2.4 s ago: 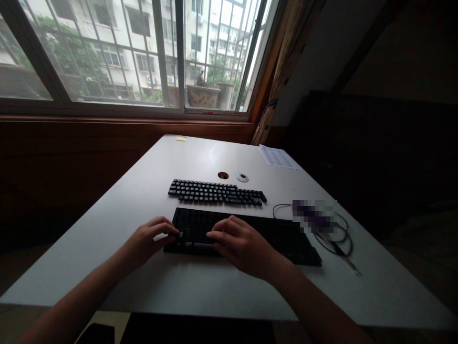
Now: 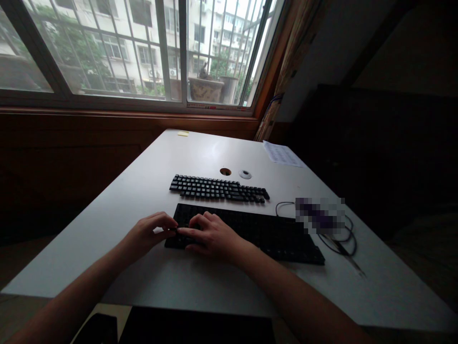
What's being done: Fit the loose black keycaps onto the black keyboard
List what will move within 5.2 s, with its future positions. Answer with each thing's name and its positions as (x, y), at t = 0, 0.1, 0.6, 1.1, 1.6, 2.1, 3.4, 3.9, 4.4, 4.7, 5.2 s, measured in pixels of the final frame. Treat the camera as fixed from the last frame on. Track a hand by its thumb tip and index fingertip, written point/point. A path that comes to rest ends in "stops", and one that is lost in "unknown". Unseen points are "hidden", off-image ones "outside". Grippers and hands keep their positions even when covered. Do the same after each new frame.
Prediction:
left hand: (174, 231)/(175, 229) (174, 230)/(175, 229) (174, 224)/(173, 223) (173, 227)/(171, 222) (169, 220)/(170, 218) (169, 219)/(169, 221) stops
right hand: (187, 251)/(178, 231) (187, 252)/(179, 231) (186, 251)/(175, 229) (186, 251)/(175, 231) (187, 249)/(177, 229) (187, 250)/(177, 229) (187, 252)/(169, 241) (183, 255)/(171, 244) (193, 255)/(185, 252) (194, 253)/(186, 250) (189, 257)/(178, 252)

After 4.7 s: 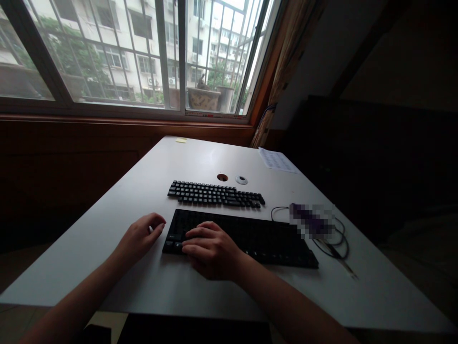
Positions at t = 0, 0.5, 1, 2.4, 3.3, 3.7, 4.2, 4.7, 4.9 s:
left hand: (165, 225)/(165, 226) (165, 225)/(165, 227) (165, 226)/(164, 227) (166, 211)/(166, 212) (180, 200)/(180, 200) (180, 200)/(180, 200) (178, 202)/(178, 202) stops
right hand: (191, 258)/(184, 255) (187, 262)/(176, 257) (187, 260)/(174, 255) (206, 249)/(204, 253) (219, 231)/(214, 234) stops

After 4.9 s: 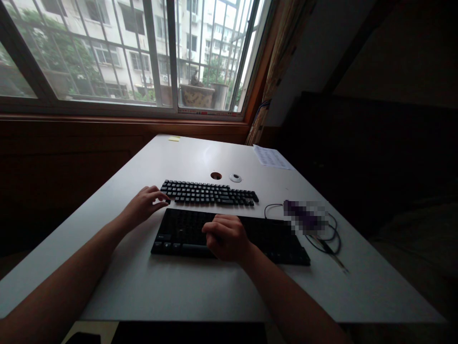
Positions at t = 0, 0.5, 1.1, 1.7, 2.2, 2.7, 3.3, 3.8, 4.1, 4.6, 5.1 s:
small black keycap: (168, 202) (178, 227) (176, 237) (177, 235) (177, 234) (177, 235) (179, 236) (175, 238) stops
left hand: (168, 204)/(169, 201) (175, 230)/(175, 226) (175, 238)/(173, 237) (176, 238)/(173, 236) (176, 237)/(173, 236) (176, 238)/(174, 237) (177, 240)/(174, 237) (174, 241)/(170, 235) (165, 227)/(162, 225) (168, 235)/(168, 232) (173, 239)/(173, 236)
right hand: (210, 233)/(204, 236) (209, 232)/(202, 233) (208, 232)/(201, 232) (207, 233)/(199, 233) (207, 233)/(199, 233) (206, 233)/(198, 233) (193, 243)/(184, 238) (185, 256)/(176, 238) stops

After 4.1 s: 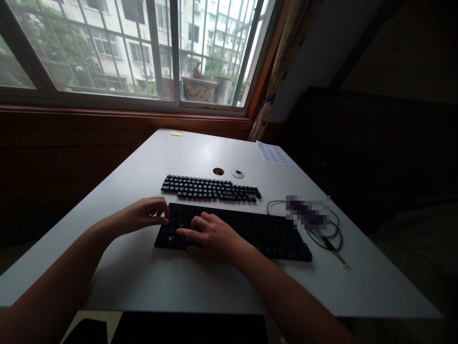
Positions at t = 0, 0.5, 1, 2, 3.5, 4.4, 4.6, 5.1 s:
left hand: (168, 221)/(165, 219) (171, 230)/(170, 226) (176, 233)/(176, 230) (177, 232)/(174, 230) (172, 215)/(167, 218) (167, 200)/(159, 206) (165, 198)/(159, 204) (164, 198)/(160, 201)

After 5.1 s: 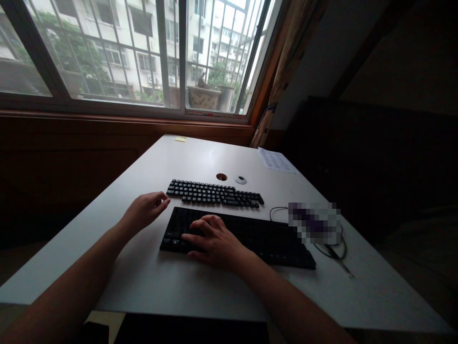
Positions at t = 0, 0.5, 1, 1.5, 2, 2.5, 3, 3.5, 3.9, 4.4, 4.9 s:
left hand: (170, 201)/(166, 205) (170, 199)/(166, 203) (169, 198)/(165, 202) (169, 198)/(165, 203) (170, 199)/(166, 203) (173, 200)/(174, 201) (183, 196)/(183, 197) (182, 198)/(182, 196) (183, 198)/(183, 198) stops
right hand: (189, 257)/(182, 236) (183, 263)/(172, 245) (179, 266)/(168, 244) (178, 268)/(169, 245) (178, 266)/(171, 246) (182, 266)/(175, 247) (189, 256)/(189, 254) (189, 256)/(188, 254) (190, 255)/(190, 254) (192, 252)/(193, 253) (196, 247)/(197, 249)

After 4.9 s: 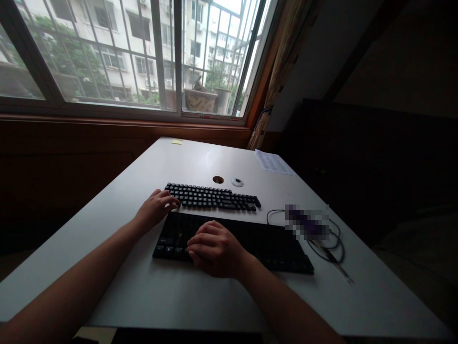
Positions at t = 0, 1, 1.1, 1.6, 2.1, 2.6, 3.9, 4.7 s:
small black keycap: (178, 205) (186, 236) (185, 236) (185, 240) stops
left hand: (177, 206)/(179, 204) (181, 237)/(185, 235) (181, 238)/(185, 235) (183, 243)/(185, 239) (183, 244)/(184, 239) stops
right hand: (191, 254)/(191, 256) (204, 231)/(203, 236) (204, 231)/(203, 236) (203, 234)/(202, 239) (201, 235)/(202, 240) (201, 236)/(201, 242) (196, 247)/(187, 243) (197, 250)/(189, 246)

